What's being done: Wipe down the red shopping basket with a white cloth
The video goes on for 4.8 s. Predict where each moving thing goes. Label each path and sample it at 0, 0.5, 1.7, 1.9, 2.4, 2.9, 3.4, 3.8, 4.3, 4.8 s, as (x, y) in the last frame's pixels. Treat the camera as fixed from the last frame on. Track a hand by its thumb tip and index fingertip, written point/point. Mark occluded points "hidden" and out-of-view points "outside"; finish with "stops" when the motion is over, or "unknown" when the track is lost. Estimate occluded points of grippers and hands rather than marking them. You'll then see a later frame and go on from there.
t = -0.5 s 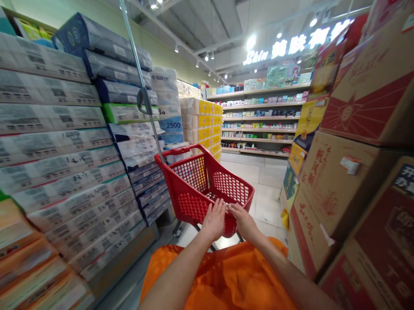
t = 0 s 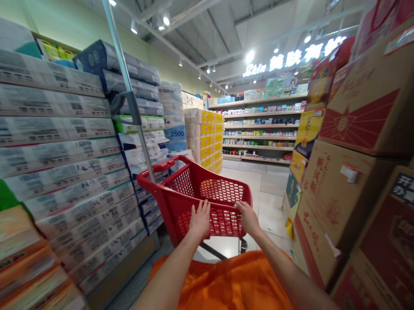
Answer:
red shopping basket cart with flag pole: (204, 200) (197, 200) (193, 204) stops
small white cloth: (237, 205) (215, 198) (205, 198) (174, 195) (182, 196) (207, 199) (234, 197) (225, 197) (214, 198) (208, 198)
left hand: (204, 223)/(209, 203) (192, 220)/(197, 201) (164, 215)/(168, 197) (154, 210)/(157, 194) (156, 212)/(162, 195) (181, 218)/(187, 201) (192, 218)/(196, 202) (191, 219)/(197, 202) (188, 218)/(192, 200) (179, 214)/(183, 197)
right hand: (243, 211)/(233, 203) (225, 208)/(215, 198) (209, 211)/(201, 197) (178, 206)/(172, 193) (188, 207)/(181, 195) (217, 212)/(207, 198) (241, 210)/(233, 198) (235, 212)/(225, 197) (225, 211)/(215, 198) (216, 212)/(206, 197)

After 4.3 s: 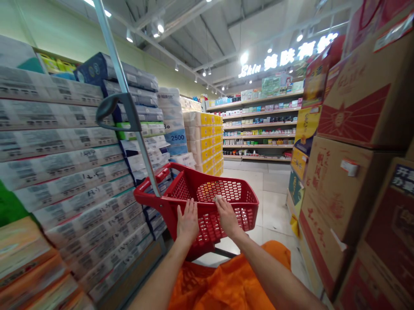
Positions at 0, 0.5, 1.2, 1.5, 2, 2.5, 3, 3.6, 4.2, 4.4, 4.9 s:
small white cloth: (218, 199) (212, 199) (177, 196) (167, 210) (174, 230) (186, 229) (199, 216) (225, 209) (238, 222) (251, 207) (261, 211)
left hand: (194, 220)/(197, 203) (185, 217)/(187, 200) (152, 214)/(155, 197) (142, 231)/(146, 214) (146, 245)/(149, 225) (165, 243)/(170, 224) (183, 238)/(187, 220) (211, 236)/(215, 219) (224, 233)/(229, 217) stops
right hand: (230, 212)/(219, 199) (221, 212)/(211, 199) (184, 206)/(175, 194) (168, 229)/(160, 223) (173, 237)/(165, 232) (189, 237)/(180, 231) (207, 229)/(197, 221) (231, 228)/(221, 218) (245, 232)/(235, 221) (258, 227)/(247, 214) (267, 226)/(257, 211)

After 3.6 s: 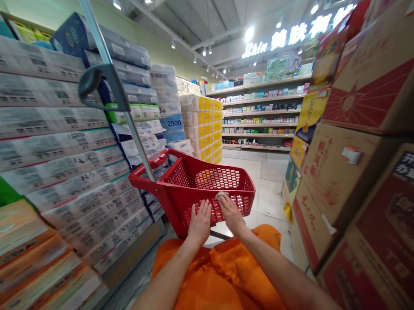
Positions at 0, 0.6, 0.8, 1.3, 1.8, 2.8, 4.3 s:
small white cloth: (221, 195) (233, 207) (247, 194) (256, 197) (241, 204) (211, 203) (160, 197)
left hand: (206, 220)/(211, 204) (219, 217)/(224, 202) (221, 218)/(227, 203) (219, 217)/(224, 203) (216, 217)/(221, 203) (193, 218)/(196, 203) (150, 228)/(153, 208)
right hand: (226, 213)/(217, 203) (240, 217)/(230, 206) (252, 212)/(242, 200) (261, 211)/(252, 198) (245, 215)/(235, 205) (218, 215)/(207, 205) (162, 212)/(154, 206)

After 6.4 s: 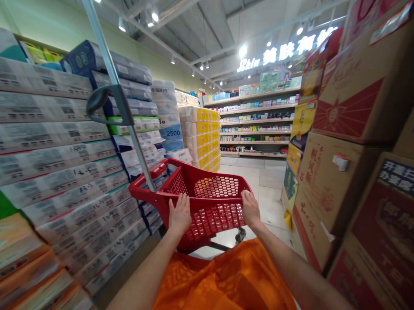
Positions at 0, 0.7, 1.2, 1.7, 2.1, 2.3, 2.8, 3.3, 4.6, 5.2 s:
small white cloth: (245, 193) (226, 193) (220, 194) (216, 194) (202, 195) (235, 196) (242, 199) (223, 203) (180, 203) (155, 200)
left hand: (186, 214)/(189, 197) (190, 217)/(191, 197) (191, 216)/(191, 198) (190, 217)/(191, 198) (190, 216)/(192, 198) (191, 217)/(191, 198) (200, 221)/(202, 203) (197, 226)/(199, 208) (158, 237)/(161, 216) (142, 222)/(142, 202)
right hand: (245, 203)/(238, 192) (237, 207)/(226, 193) (230, 207)/(219, 194) (224, 207)/(213, 194) (212, 209)/(200, 196) (241, 210)/(232, 196) (248, 218)/(239, 206) (229, 221)/(217, 212) (183, 220)/(172, 214) (159, 215)/(149, 207)

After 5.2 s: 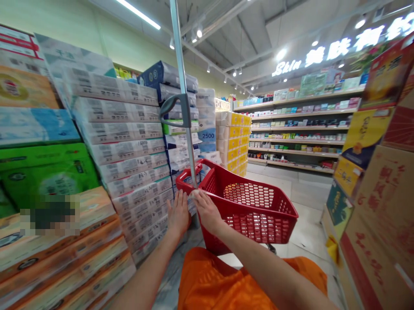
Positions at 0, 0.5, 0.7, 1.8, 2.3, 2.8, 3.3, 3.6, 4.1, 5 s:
red shopping basket cart with flag pole: (234, 206) (234, 205) (237, 208) (248, 203) stops
small white cloth: (197, 194) (215, 188) (208, 188) (242, 189) (237, 188) (215, 153) (217, 173) (218, 150) (218, 160) (226, 217)
left hand: (185, 210)/(186, 193) (193, 200)/(193, 185) (195, 201)/(196, 186) (213, 201)/(214, 186) (211, 203)/(211, 186) (205, 201)/(204, 183) (204, 202)/(204, 183) (204, 202)/(204, 183) (204, 204)/(204, 183) (204, 227)/(206, 206)
right hand: (199, 207)/(191, 199) (217, 200)/(210, 188) (210, 200)/(203, 188) (245, 202)/(237, 188) (239, 197)/(231, 183) (217, 171)/(209, 166) (220, 183)/(210, 176) (220, 168)/(210, 160) (223, 177)/(211, 169) (229, 228)/(219, 220)

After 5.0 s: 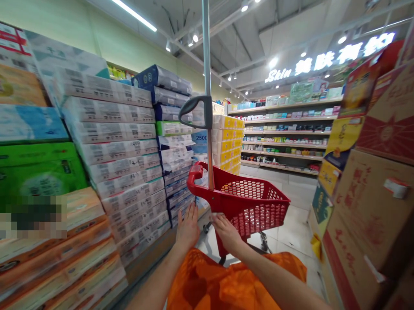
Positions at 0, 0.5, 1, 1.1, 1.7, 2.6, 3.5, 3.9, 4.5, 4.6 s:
red shopping basket cart with flag pole: (237, 202) (237, 202) (237, 202) (237, 202) (241, 205) (234, 197) (222, 206) (228, 202) stops
small white cloth: (216, 216) (215, 210) (212, 202) (213, 199) (214, 187) (233, 189) (237, 189) (244, 182) stops
left hand: (194, 226)/(197, 206) (199, 224)/(201, 205) (201, 227)/(203, 207) (202, 228)/(205, 207) (204, 197)/(203, 184) (219, 203)/(220, 189) (221, 205)/(218, 185) (213, 203)/(213, 184) (246, 188)/(244, 178) (245, 190)/(245, 183)
right hand: (219, 226)/(209, 219) (221, 222)/(210, 214) (219, 219)/(209, 210) (220, 217)/(209, 208) (219, 197)/(212, 184) (229, 203)/(224, 190) (241, 192)/(235, 189) (245, 192)/(235, 185) unknown

